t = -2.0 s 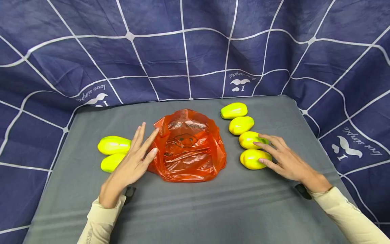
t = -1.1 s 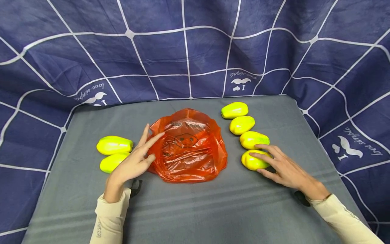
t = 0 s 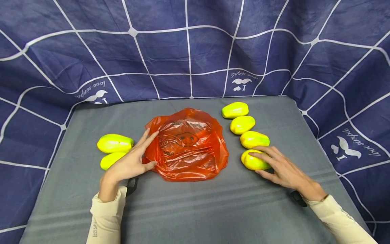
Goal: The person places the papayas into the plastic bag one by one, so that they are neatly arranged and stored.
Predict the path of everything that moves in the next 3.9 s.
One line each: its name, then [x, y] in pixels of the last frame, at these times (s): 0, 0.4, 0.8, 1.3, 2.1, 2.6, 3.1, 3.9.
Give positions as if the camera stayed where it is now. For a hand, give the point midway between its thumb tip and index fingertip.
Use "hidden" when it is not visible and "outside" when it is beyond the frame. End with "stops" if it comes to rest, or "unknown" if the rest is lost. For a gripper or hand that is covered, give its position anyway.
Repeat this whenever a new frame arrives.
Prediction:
yellow-green papaya: [257, 160] [252, 156] [251, 150] [237, 140] [193, 147] [178, 154] [175, 163] [174, 163]
right hand: [253, 166] [248, 160] [246, 153] [232, 144] [186, 149] [169, 154] [165, 162] [164, 160]

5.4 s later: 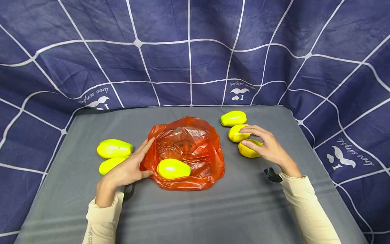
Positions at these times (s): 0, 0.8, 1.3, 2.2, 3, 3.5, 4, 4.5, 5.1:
yellow-green papaya: [252, 148] [252, 148] [253, 151] [236, 140] [190, 149] [201, 152] [205, 162] [204, 166] [204, 167]
right hand: [240, 139] [249, 147] [247, 152] [231, 139] [182, 147] [192, 151] [196, 162] [195, 166] [200, 150]

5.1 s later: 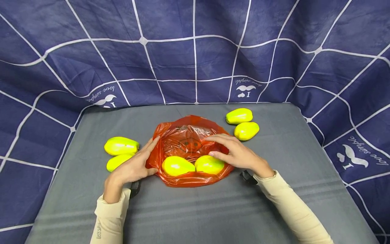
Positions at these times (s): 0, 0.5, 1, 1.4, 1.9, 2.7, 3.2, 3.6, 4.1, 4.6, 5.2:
yellow-green papaya: [246, 131] [246, 131] [245, 132] [245, 133] [245, 136] [245, 133] [239, 125] [226, 122] [209, 136] [204, 141] [208, 145]
right hand: [205, 149] [227, 127] [239, 132] [241, 135] [241, 138] [239, 134] [233, 124] [219, 121] [201, 136] [195, 140] [199, 145]

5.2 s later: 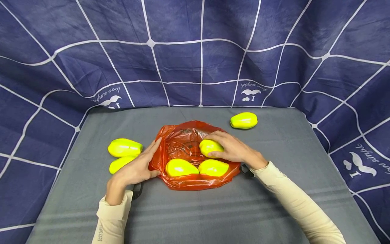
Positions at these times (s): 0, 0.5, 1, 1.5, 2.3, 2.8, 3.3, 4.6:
yellow-green papaya: [244, 121] [244, 121] [244, 121] [244, 121] [243, 124] [244, 124] [239, 121] [212, 131]
right hand: [204, 148] [204, 148] [212, 138] [233, 121] [238, 124] [238, 124] [233, 119] [206, 126]

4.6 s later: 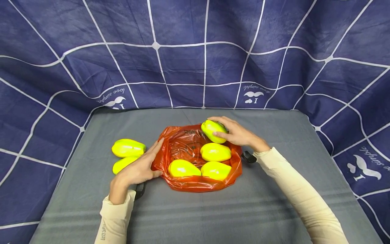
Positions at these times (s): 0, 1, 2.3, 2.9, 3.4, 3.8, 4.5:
right hand: [209, 127] [212, 135] [236, 128] [240, 143] [232, 150] stops

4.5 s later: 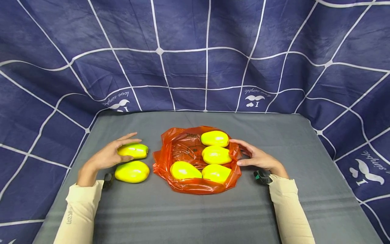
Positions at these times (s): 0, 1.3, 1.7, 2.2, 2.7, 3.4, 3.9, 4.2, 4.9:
yellow-green papaya: [132, 151] [134, 145] [140, 140] [156, 137] [180, 137] [191, 144] [190, 149] [190, 152] [189, 156]
left hand: [132, 152] [137, 145] [142, 140] [159, 137] [184, 137] [196, 145] [194, 149] [193, 152] [192, 155]

